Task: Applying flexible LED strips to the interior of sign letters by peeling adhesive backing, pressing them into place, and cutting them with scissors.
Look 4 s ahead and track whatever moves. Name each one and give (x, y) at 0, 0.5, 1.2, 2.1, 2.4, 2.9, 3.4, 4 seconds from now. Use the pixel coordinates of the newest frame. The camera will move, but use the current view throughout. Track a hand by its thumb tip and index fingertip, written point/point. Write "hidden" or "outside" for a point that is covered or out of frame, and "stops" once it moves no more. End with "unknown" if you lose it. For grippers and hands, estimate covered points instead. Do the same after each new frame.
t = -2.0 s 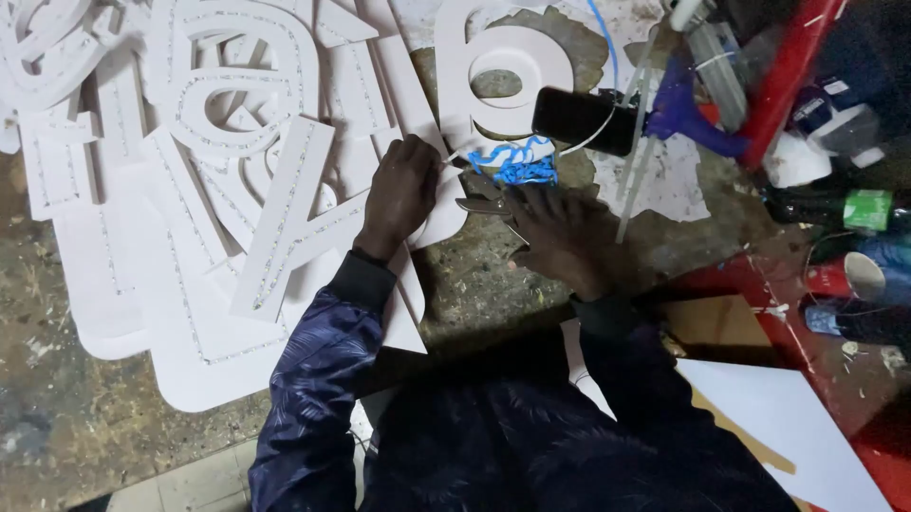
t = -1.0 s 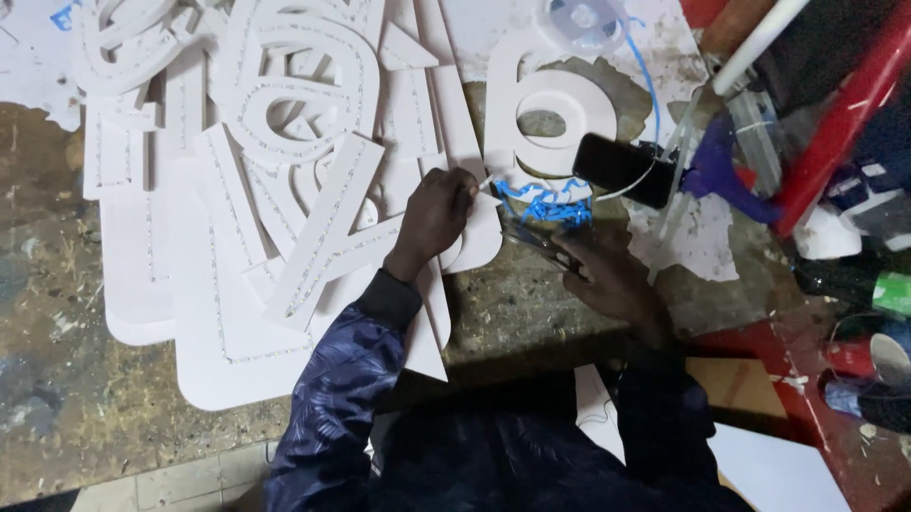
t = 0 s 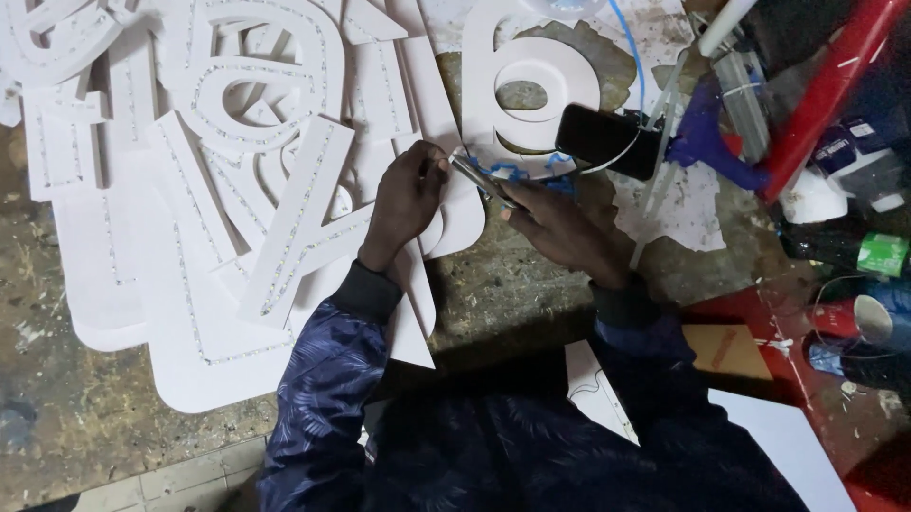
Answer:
metal scissors: (484, 182) (466, 166) (464, 164) (465, 163) (465, 165) (517, 155) (536, 159) (536, 159)
left hand: (444, 157)/(444, 163) (443, 161)/(446, 162) (440, 162)/(445, 164) (442, 161)/(445, 164) (443, 164)/(447, 165) (438, 173)/(454, 166) (439, 175)/(456, 163) (426, 166)/(440, 152)
right hand: (504, 212)/(489, 174) (492, 201)/(478, 166) (485, 199)/(476, 168) (486, 200)/(479, 166) (479, 205)/(469, 170) (522, 199)/(535, 160) (458, 167)/(460, 152) (458, 168)/(464, 164)

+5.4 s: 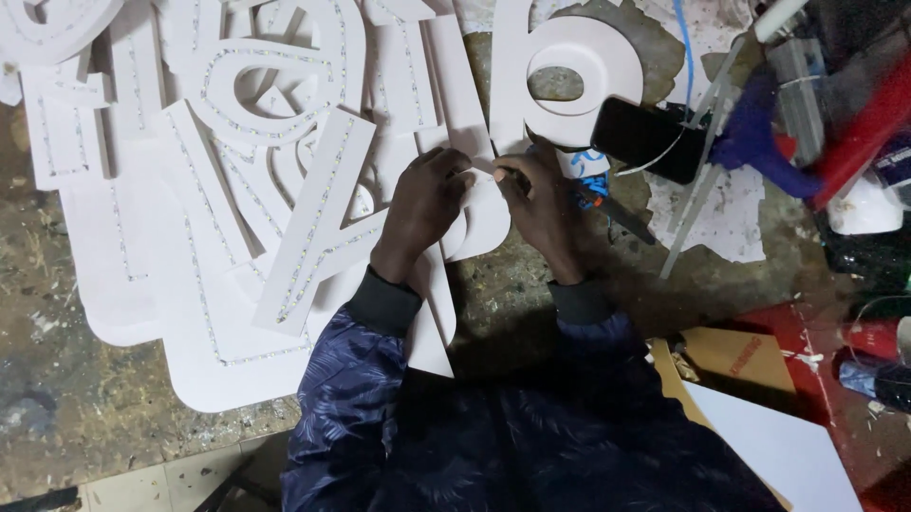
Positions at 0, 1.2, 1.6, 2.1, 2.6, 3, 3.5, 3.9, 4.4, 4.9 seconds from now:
white letter K: (342, 239) (389, 210) (408, 186) (406, 153) (401, 190) (401, 190) (401, 190) (401, 190) (401, 190) (398, 167)
short white LED strip: hidden hidden hidden (633, 155) (560, 165) (502, 177) (472, 214) (331, 210) (455, 210) (446, 169)
left hand: (469, 177)/(471, 169) (429, 128)/(414, 136) (448, 69)/(430, 83) (415, 77)/(396, 56) (544, 185)/(563, 173) (516, 180)/(527, 178) (471, 208)/(474, 231) (273, 185)/(299, 185) (457, 195)/(463, 183) (385, 177)/(379, 145)
right hand: (497, 169)/(495, 159) (564, 175)/(562, 161) (529, 205)/(524, 209) (624, 195)/(629, 183) (550, 199)/(541, 186) (512, 229)/(501, 216) (506, 228)/(482, 226) (620, 185)/(614, 173) (574, 179)/(563, 160) (486, 191)/(481, 198)

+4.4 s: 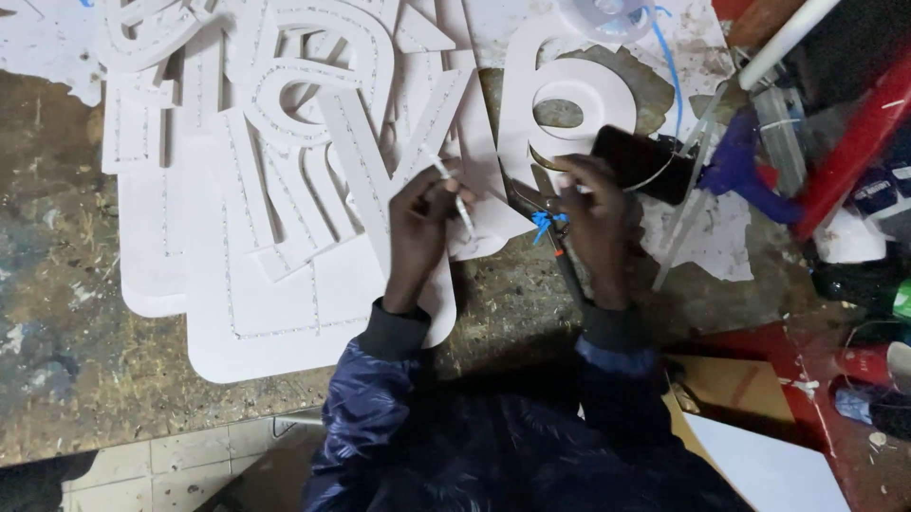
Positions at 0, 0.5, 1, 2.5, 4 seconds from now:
white letter K: (407, 171) (409, 156) (404, 147) (414, 155) (411, 168)
short white LED strip: (455, 195) (451, 165) (435, 167) (453, 179) (461, 191)
left hand: (458, 181)/(464, 171) (398, 165)/(394, 138) (418, 187)/(410, 160) (420, 199)/(424, 169) (485, 256)/(507, 220)
right hand: (564, 180)/(554, 163) (485, 185)/(481, 193) (448, 182)/(445, 187) (489, 199)/(487, 189) (520, 228)/(516, 219)

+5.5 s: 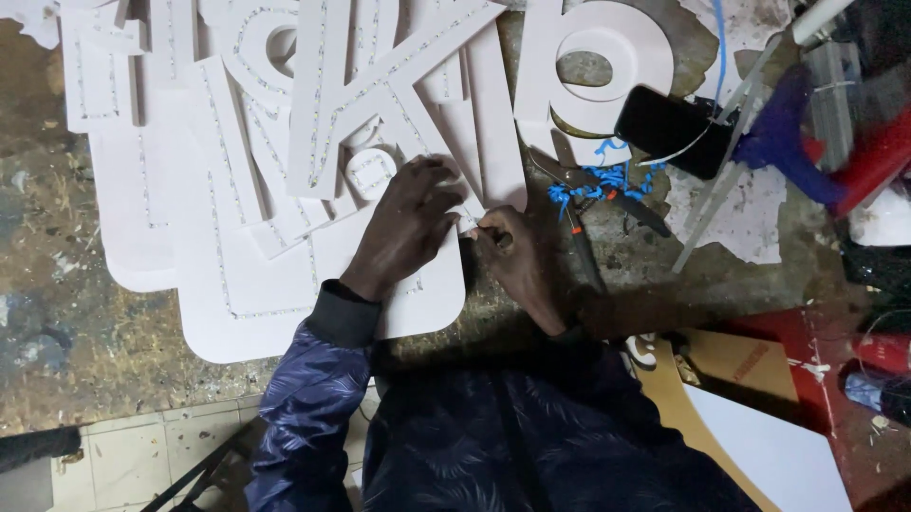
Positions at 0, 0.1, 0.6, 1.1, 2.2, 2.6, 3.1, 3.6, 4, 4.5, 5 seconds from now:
right hand: (470, 233)/(476, 226) (473, 235)/(481, 227) (481, 224)/(481, 214) (470, 223)/(469, 216) (473, 216)/(463, 207) (475, 213)/(470, 200) (485, 216)/(478, 206) (484, 205)/(475, 202) (478, 206)/(462, 174) (479, 204)/(458, 159) (474, 202)/(474, 180)

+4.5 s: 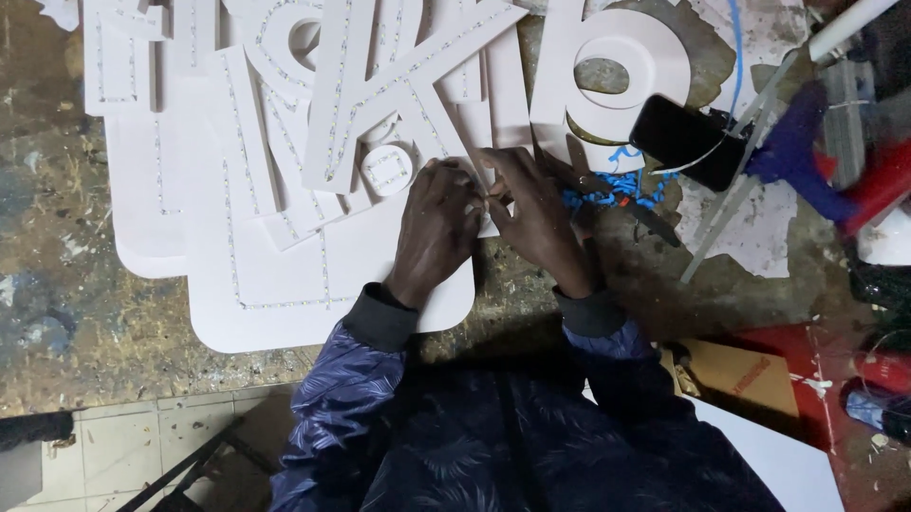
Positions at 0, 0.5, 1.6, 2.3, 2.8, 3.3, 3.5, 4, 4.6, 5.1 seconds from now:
white letter K: (397, 81) (399, 81) (400, 82) (402, 82) (398, 81) (395, 85) (401, 82) (403, 87) (420, 110) (428, 129)
short white LED strip: (440, 142) (439, 142) (440, 142) (443, 141) (437, 141) (442, 152) (448, 152) (447, 156) (456, 179) (471, 201)
left hand: (482, 207)/(478, 204) (484, 208)/(471, 187) (482, 209)/(474, 187) (477, 210)/(475, 182) (474, 201)/(468, 172) (437, 179)/(413, 157) (438, 178)/(417, 152) (449, 178)/(409, 147) (451, 173)/(427, 146) (479, 136)/(492, 158)
right hand: (493, 202)/(475, 156) (488, 199)/(489, 178) (493, 213)/(493, 200) (496, 211)/(477, 199) (489, 213)/(491, 184) (483, 203)/(487, 184) (503, 194)/(491, 186) (480, 201)/(473, 183) (483, 234)/(478, 216) (482, 247)/(490, 227)

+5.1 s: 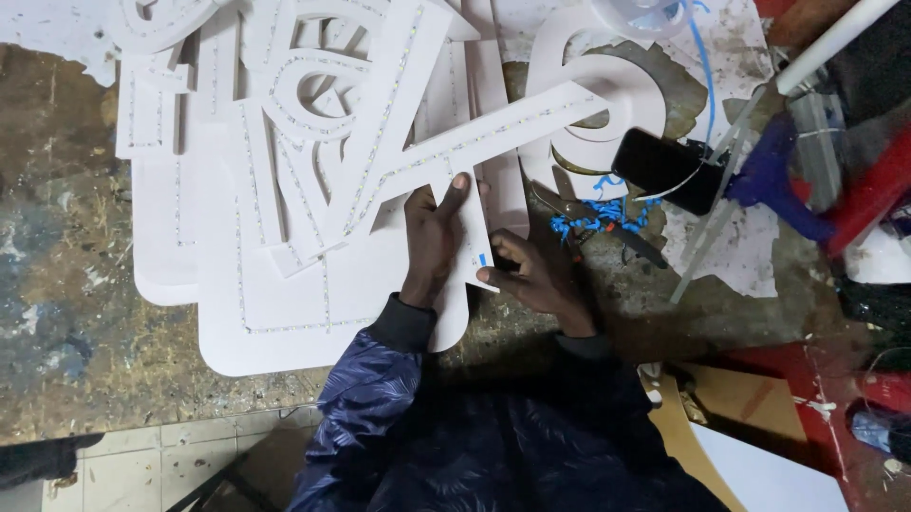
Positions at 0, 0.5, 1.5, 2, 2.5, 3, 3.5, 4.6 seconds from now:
white letter K: (423, 164) (414, 173) (407, 21) (332, 105) stops
short white LED strip: (464, 228) (458, 238) (446, 121) (368, 168) stops
white letter a: (585, 82) (585, 82) (585, 82) (585, 82) (590, 81) (586, 63) (613, 53) (537, 70)
left hand: (464, 167)/(479, 186) (448, 171)/(461, 198) (426, 221)/(419, 216) (559, 253)/(562, 237) (581, 165)/(599, 128) (596, 139)/(602, 109) (568, 103)/(577, 75) (527, 209)/(545, 169)
right hand: (474, 270)/(482, 251) (468, 267)/(477, 266) (494, 170)/(473, 137) (533, 195)/(524, 174) (584, 177)/(591, 157) (591, 168)/(598, 152) (587, 178)/(591, 167) (577, 243)/(584, 202)

